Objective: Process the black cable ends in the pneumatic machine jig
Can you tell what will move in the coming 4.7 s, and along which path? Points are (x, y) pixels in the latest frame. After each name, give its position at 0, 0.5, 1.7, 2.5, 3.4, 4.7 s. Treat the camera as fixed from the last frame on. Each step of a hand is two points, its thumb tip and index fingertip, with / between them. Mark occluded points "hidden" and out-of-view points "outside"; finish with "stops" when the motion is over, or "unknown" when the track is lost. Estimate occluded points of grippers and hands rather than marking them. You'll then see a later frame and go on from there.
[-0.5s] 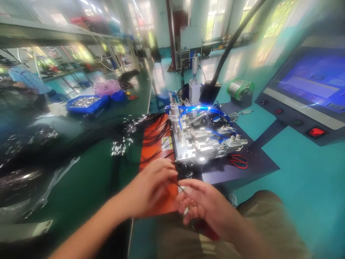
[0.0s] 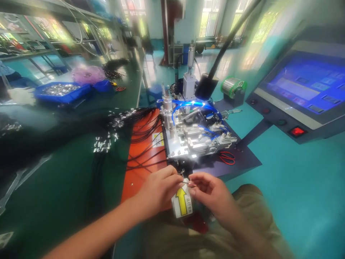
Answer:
red-handled scissors: (226, 158) (226, 158) (226, 158) (222, 160) (228, 170) (197, 183)
black cable with stripped end: (183, 183) (180, 177) stops
left hand: (181, 184)/(184, 184) (177, 181)/(179, 182) stops
right hand: (189, 189)/(189, 179) (185, 181)/(183, 182) (181, 178)/(181, 180) (218, 160)/(215, 160) (226, 176)/(224, 173) (203, 184)/(204, 189)

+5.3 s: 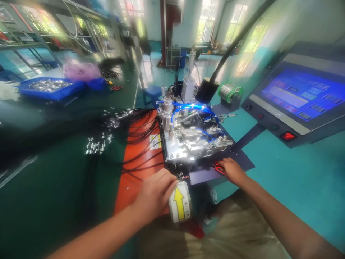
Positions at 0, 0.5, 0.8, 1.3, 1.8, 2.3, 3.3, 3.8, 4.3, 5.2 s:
right hand: (223, 167)/(217, 166) (198, 177)/(195, 176) (184, 182)/(181, 184) (185, 180)/(183, 185) (184, 179)/(182, 183) (184, 177)/(183, 186) (184, 180)/(179, 180) (183, 181)/(179, 179) (183, 184)/(180, 179) (184, 181)/(179, 181)

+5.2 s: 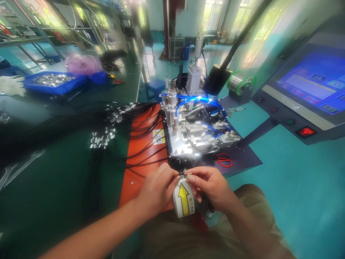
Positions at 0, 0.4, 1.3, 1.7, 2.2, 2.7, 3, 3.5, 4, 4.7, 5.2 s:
left hand: (178, 178)/(177, 179) (178, 178)/(178, 179) (177, 178)/(177, 179) (178, 179)/(177, 179) (179, 178)/(179, 179) (178, 178)/(179, 179) (176, 176)/(180, 174) stops
right hand: (188, 177)/(184, 177) (187, 180)/(185, 177) (188, 177)/(190, 179) (188, 174)/(189, 177) (192, 176)/(193, 175) (192, 168)/(194, 177) (191, 167)/(193, 174) (190, 165)/(190, 173) stops

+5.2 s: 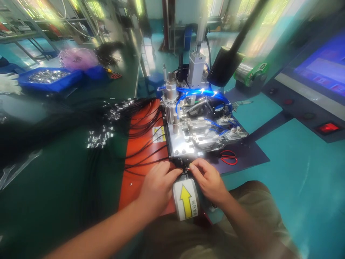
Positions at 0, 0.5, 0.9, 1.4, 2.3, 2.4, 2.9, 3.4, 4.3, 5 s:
right hand: (192, 165)/(192, 172) (192, 165)/(192, 172) (192, 165)/(191, 171) (192, 166)/(191, 171) (193, 165)/(192, 172) (193, 165)/(192, 172) (193, 166)/(191, 172) (192, 168)/(191, 172) (195, 168)/(192, 170) (197, 174)/(191, 169)

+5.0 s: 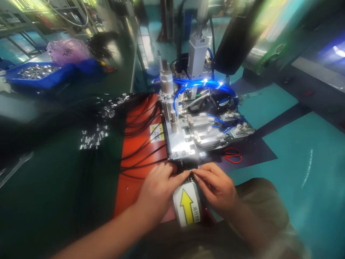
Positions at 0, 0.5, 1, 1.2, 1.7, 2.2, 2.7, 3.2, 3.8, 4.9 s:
right hand: (199, 177)/(191, 172) (199, 176)/(191, 168) (199, 175)/(192, 170) (197, 168)/(193, 170) (193, 166)/(193, 174) (192, 168)/(193, 174) (191, 167)/(192, 175) (192, 167)/(193, 175) (193, 170)/(194, 176) (191, 171)/(190, 175)

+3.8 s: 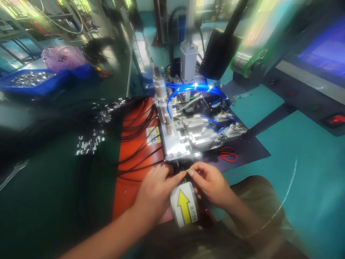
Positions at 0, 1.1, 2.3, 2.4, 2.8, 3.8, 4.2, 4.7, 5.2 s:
black cable with stripped end: (186, 171) (183, 172) (184, 172) (184, 172) (185, 171) (185, 170) (185, 171) (180, 174) (178, 175)
left hand: (176, 182)/(185, 173) (173, 182)/(183, 174) (173, 182)/(184, 174) (173, 182)/(184, 174) (173, 181)/(185, 174) (174, 182)/(185, 173) (172, 182)/(185, 174) (170, 181)/(176, 182) (163, 183)/(174, 183)

